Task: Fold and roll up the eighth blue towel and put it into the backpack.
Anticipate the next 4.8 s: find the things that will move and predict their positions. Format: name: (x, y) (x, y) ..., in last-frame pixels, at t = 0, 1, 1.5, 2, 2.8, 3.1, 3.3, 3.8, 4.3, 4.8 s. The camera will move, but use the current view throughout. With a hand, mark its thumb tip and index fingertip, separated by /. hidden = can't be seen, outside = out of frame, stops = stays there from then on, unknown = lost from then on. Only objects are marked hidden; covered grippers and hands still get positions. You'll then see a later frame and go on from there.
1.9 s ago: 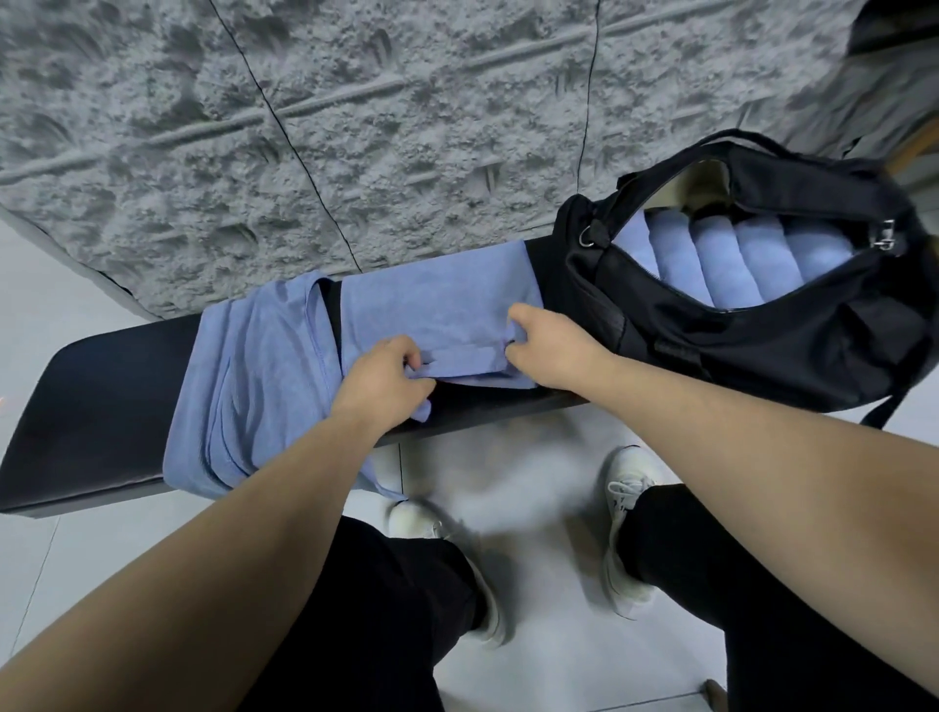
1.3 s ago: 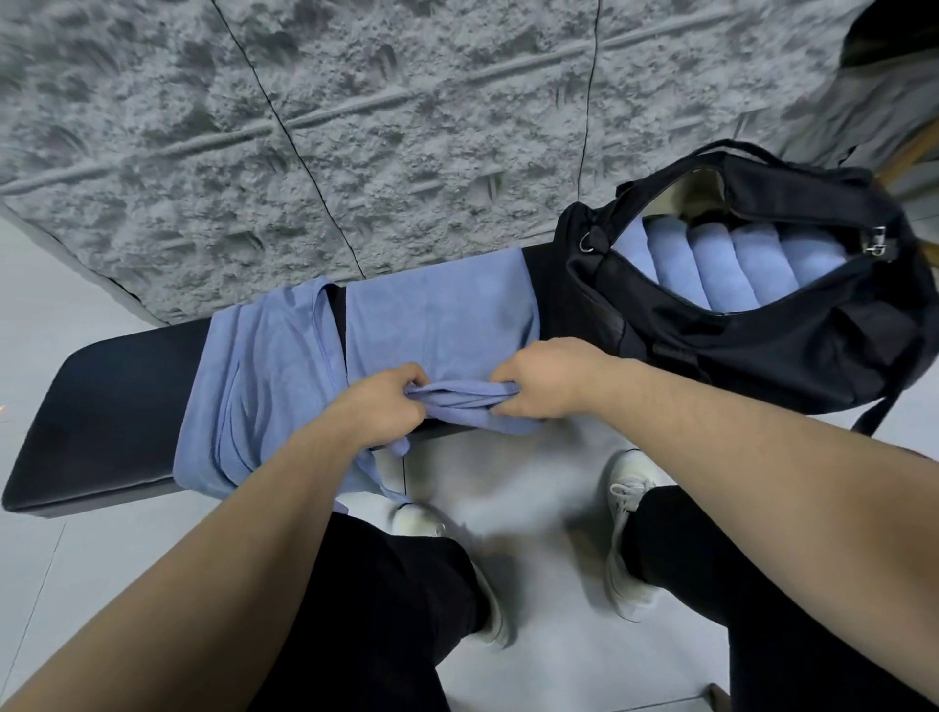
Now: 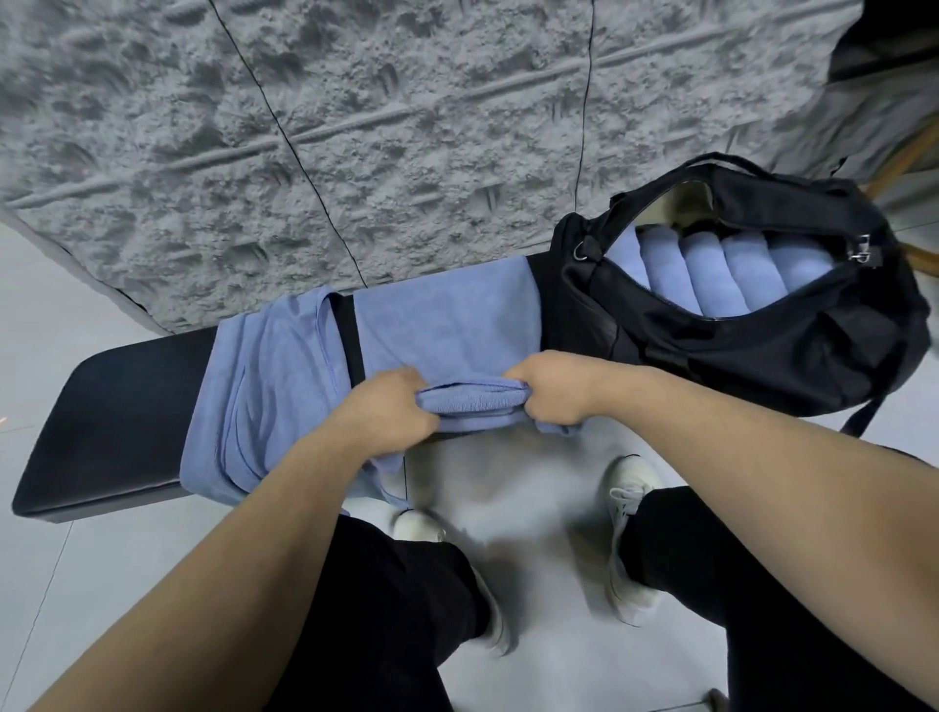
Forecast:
blue towel: (452, 352) (462, 377) (462, 368) stops
left hand: (427, 414)/(421, 408) (476, 401)/(450, 413) (378, 356)/(360, 362) (384, 348)/(386, 359) (360, 300)/(366, 314) (384, 312)/(371, 308) (388, 303)/(373, 296) (372, 298)/(360, 302) (381, 320)/(380, 310) (370, 308)/(359, 314)
right hand: (557, 409)/(529, 419) (525, 421)/(508, 413) (511, 321)/(523, 331) (523, 291)/(524, 304) (524, 263)/(531, 262) (514, 273)/(514, 275) (510, 276)/(510, 280) (524, 273)/(523, 263) (508, 290)/(501, 293) (483, 288)/(488, 290)

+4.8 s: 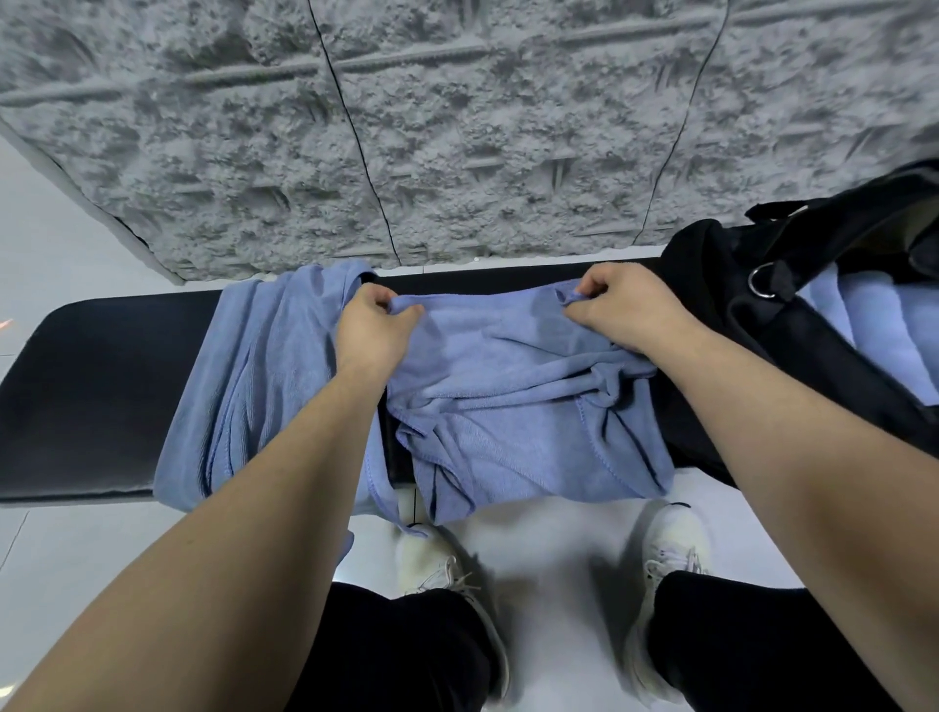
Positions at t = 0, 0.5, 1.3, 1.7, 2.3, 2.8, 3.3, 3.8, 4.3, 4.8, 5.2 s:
blue towel: (521, 393) (518, 394) (520, 396) (527, 397) (590, 405) (585, 408) (589, 415) (591, 415) (591, 415) (573, 420) (545, 388)
left hand: (415, 303)/(401, 309) (412, 310)/(407, 302) (425, 315)/(422, 318) (453, 293)/(448, 288) (542, 305)/(573, 287) (586, 293)/(586, 304) (577, 310)/(597, 308) (577, 297)/(588, 289) (581, 287)/(575, 259) (520, 301)/(557, 296) (395, 297)/(408, 266)
right hand: (565, 301)/(573, 304) (566, 296)/(576, 302) (563, 299)/(584, 314) (554, 307)/(540, 306) (582, 310)/(562, 296) (599, 317)/(592, 267) (586, 307)/(589, 255) (594, 308)/(595, 230) (585, 291)/(595, 223) (599, 298)/(602, 312) (696, 247)/(695, 275)

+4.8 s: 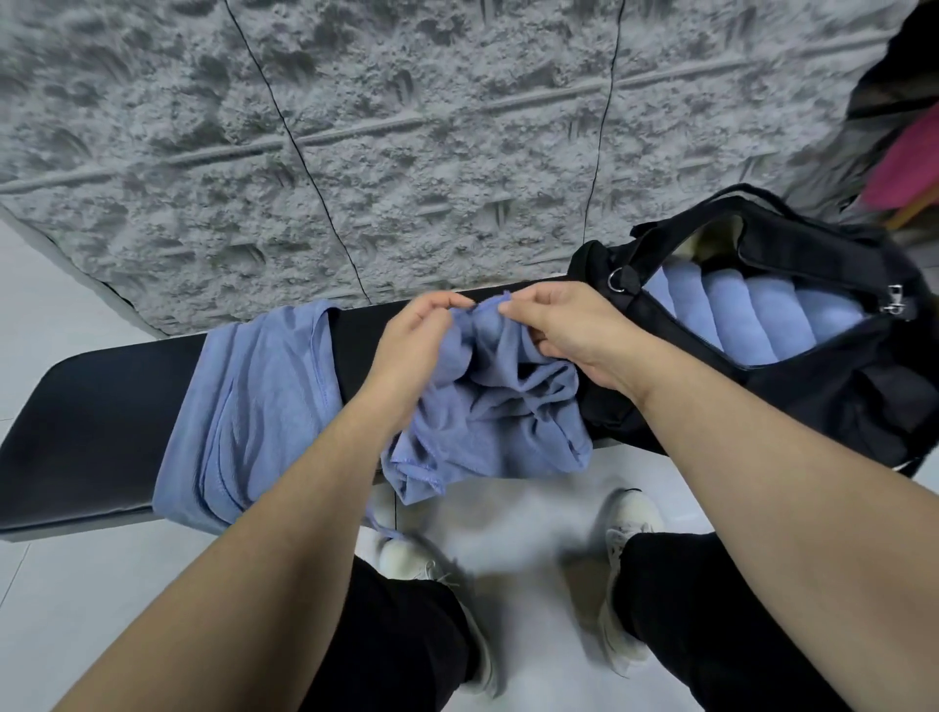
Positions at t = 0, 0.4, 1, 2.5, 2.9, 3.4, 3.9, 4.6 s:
blue towel: (491, 399) (468, 376) (448, 358) (408, 201) (426, 211) (428, 358) (428, 417) (431, 395)
left hand: (442, 312)/(467, 304) (346, 317)/(355, 293) (265, 281)/(248, 287) (176, 53)/(156, 41) (239, 214)/(238, 223) (310, 442)/(315, 443) (297, 478)/(291, 492) (303, 354)/(308, 352)
right hand: (501, 304)/(504, 314) (562, 260)/(562, 280) (623, 230)/(629, 271) (620, 11)/(616, 19) (587, 161)/(575, 167) (565, 360)/(555, 368) (586, 440)/(581, 454) (559, 354)/(560, 361)

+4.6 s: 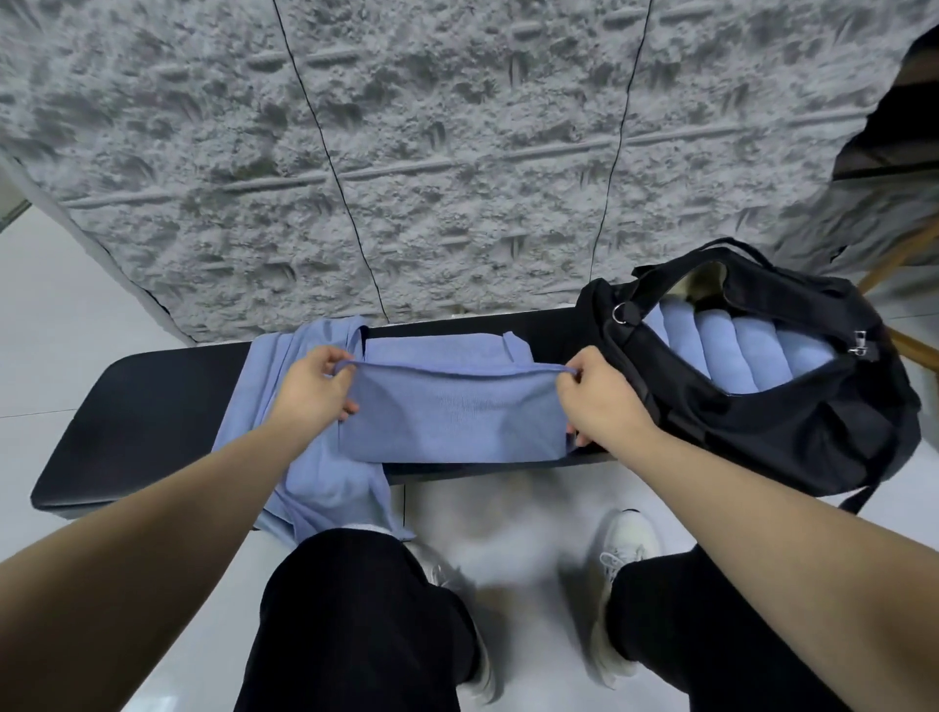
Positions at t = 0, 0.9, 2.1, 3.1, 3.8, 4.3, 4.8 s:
blue towel: (455, 404) (458, 386) (459, 386) (453, 379) (453, 379) (457, 376) (467, 376)
left hand: (346, 363)/(350, 362) (373, 338)/(369, 327) (488, 341)/(494, 340) (507, 342)/(504, 342) (500, 339)/(513, 339) (478, 349)/(498, 334) (503, 314)/(499, 305)
right hand: (567, 374)/(568, 380) (538, 329)/(544, 341) (500, 350)/(493, 351) (527, 328)/(515, 327) (514, 320)/(530, 330) (555, 338)/(536, 308) (517, 307)/(535, 292)

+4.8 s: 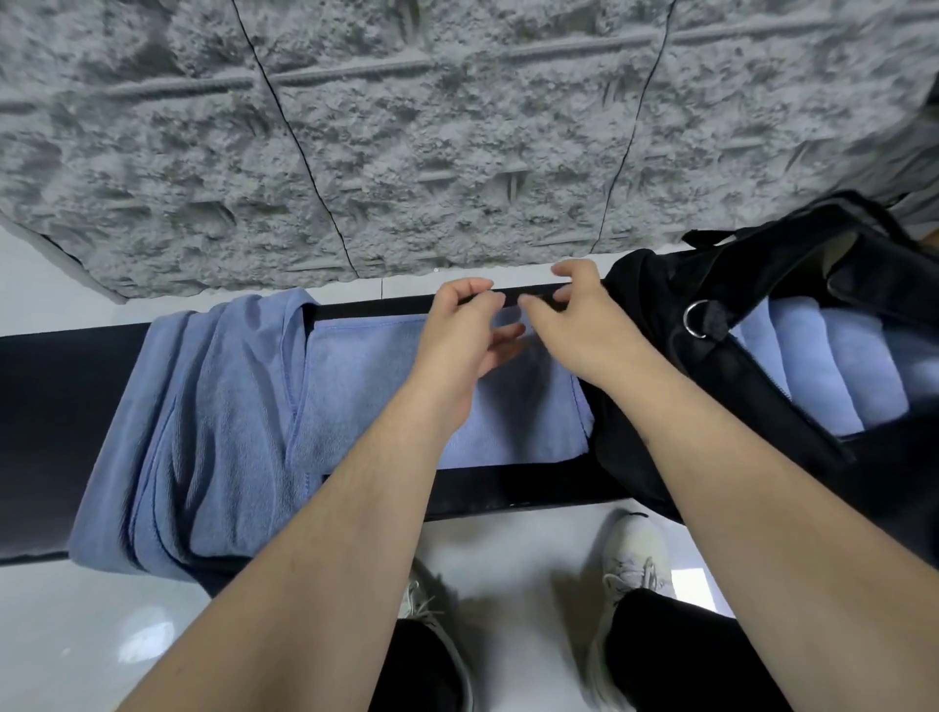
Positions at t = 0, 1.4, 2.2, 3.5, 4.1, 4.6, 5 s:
blue towel: (448, 393) (446, 396) (461, 366) (462, 394) stops
left hand: (501, 302)/(496, 287) (381, 375)/(370, 375) (400, 322)/(399, 321) (424, 432)/(392, 405) (463, 508)/(462, 488) (480, 509)/(489, 487) (449, 502)/(478, 477)
right hand: (522, 292)/(548, 265) (513, 363)/(522, 346) (526, 375)/(527, 359) (538, 448)/(544, 387) (499, 503)/(476, 489) (544, 493)/(524, 470) (524, 499)/(512, 483)

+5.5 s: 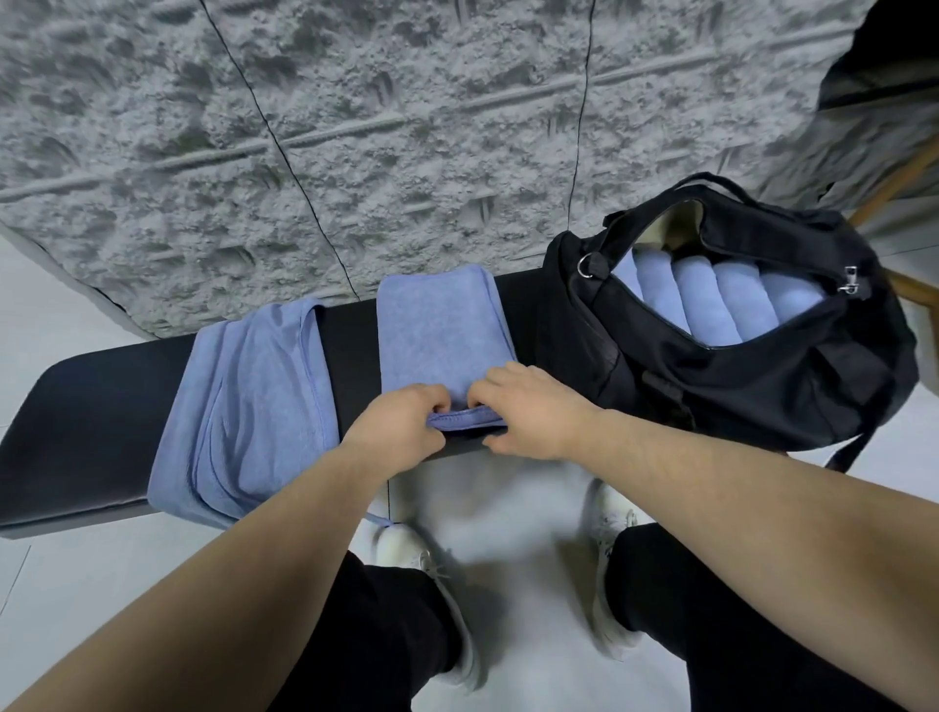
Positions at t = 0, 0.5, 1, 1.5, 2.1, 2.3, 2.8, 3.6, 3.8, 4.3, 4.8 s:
left hand: (428, 428)/(438, 420) (418, 431)/(437, 423) (431, 428)/(426, 429) (407, 418)/(422, 409) (404, 413)/(420, 413) (403, 412)/(423, 415) (419, 426)/(424, 412) (428, 406)/(419, 420) (431, 407)/(428, 404) (422, 400)/(436, 396) (447, 409)/(440, 395)
right hand: (486, 436)/(475, 406) (493, 419)/(479, 421) (490, 411)/(475, 408) (485, 408)/(468, 394) (489, 408)/(483, 413) (497, 404)/(485, 409) (503, 409)/(485, 402) (505, 400)/(483, 400) (503, 407)/(484, 394) (499, 389)/(478, 389) (499, 386)/(487, 384)

